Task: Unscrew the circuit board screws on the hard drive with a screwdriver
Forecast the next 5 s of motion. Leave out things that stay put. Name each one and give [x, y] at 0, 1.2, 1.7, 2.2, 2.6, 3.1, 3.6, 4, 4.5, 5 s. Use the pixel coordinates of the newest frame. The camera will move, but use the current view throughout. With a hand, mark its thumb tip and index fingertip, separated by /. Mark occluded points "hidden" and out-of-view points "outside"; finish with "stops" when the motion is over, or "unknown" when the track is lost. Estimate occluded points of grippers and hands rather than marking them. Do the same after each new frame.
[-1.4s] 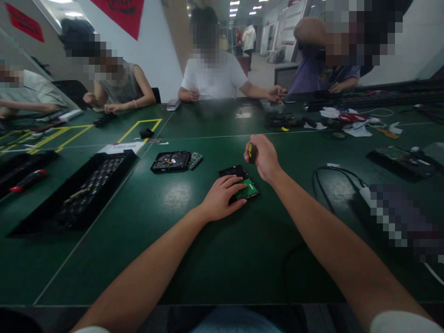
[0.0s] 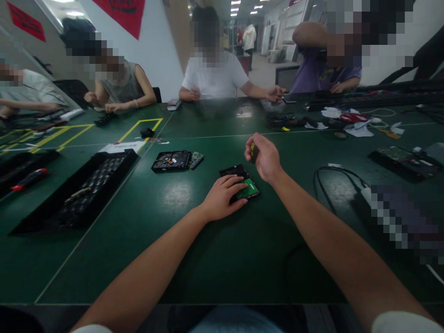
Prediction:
right hand: [257, 129]/[249, 144] [258, 135]/[256, 149] [254, 135]/[254, 143] [255, 132]/[243, 145] [245, 137]/[249, 145] [256, 131]/[250, 141] [247, 136]/[250, 141] [256, 131]/[248, 143] [247, 136]/[250, 143] [247, 136]/[252, 142]

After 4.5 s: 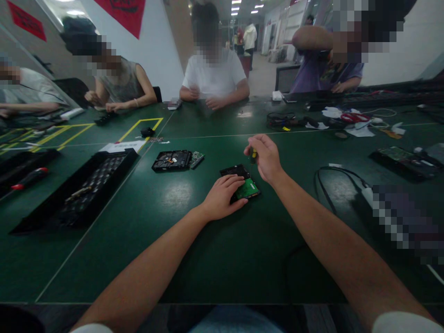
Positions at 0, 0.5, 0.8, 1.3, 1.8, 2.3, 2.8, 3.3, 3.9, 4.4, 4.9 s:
right hand: [248, 136]/[251, 143] [248, 136]/[252, 142] [255, 132]/[247, 143] [254, 133]/[250, 144] [256, 131]/[249, 143] [253, 133]/[254, 142] [253, 130]/[251, 139] [259, 128]/[255, 139] [249, 133]/[249, 142] stops

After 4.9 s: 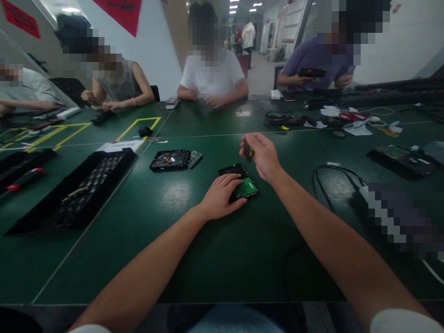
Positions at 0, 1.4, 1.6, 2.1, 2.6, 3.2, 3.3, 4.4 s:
right hand: [248, 131]/[244, 140] [252, 130]/[248, 139] [257, 128]/[250, 142] [251, 132]/[252, 142] [248, 136]/[250, 143] [244, 137]/[250, 142] [245, 135]/[249, 142] [250, 134]/[252, 143]

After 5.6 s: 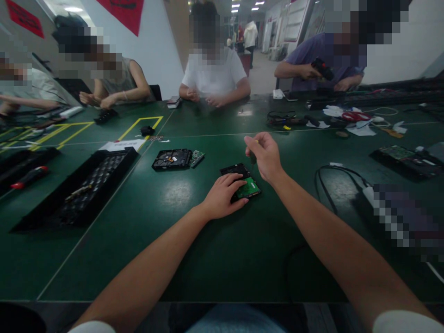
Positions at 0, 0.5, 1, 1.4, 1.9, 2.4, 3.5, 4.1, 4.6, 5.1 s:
right hand: [247, 136]/[254, 142] [258, 128]/[249, 141] [256, 129]/[255, 144] [251, 137]/[253, 143] [259, 129]/[253, 144] [255, 133]/[254, 143] [254, 135]/[251, 142] [251, 137]/[256, 141] [254, 136]/[250, 142] [258, 132]/[252, 143]

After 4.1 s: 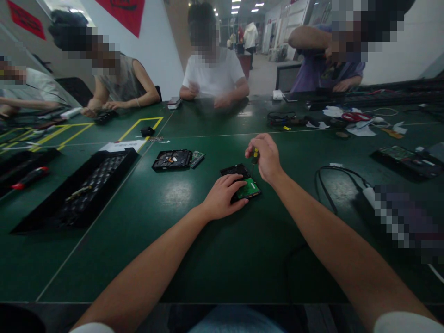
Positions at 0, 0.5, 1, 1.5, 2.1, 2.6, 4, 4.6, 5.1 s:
right hand: [251, 137]/[255, 142] [254, 136]/[249, 143] [257, 132]/[251, 143] [259, 132]/[251, 144] [252, 134]/[250, 142] [255, 136]/[256, 142] [254, 131]/[248, 145] [249, 134]/[250, 143] [253, 132]/[253, 142]

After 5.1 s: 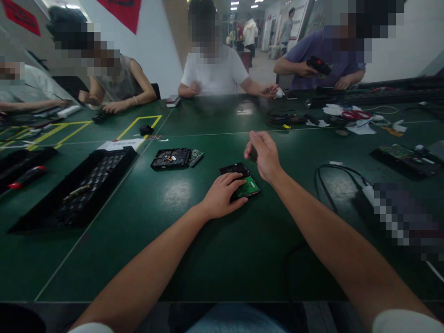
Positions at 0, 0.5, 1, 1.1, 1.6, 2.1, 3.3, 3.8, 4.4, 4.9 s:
right hand: [254, 130]/[253, 141] [251, 131]/[250, 140] [257, 128]/[250, 141] [252, 131]/[251, 140] [266, 125]/[253, 141] [261, 126]/[248, 142] [257, 128]/[248, 142] [262, 127]/[249, 141] [251, 131]/[247, 143] [256, 129]/[250, 142]

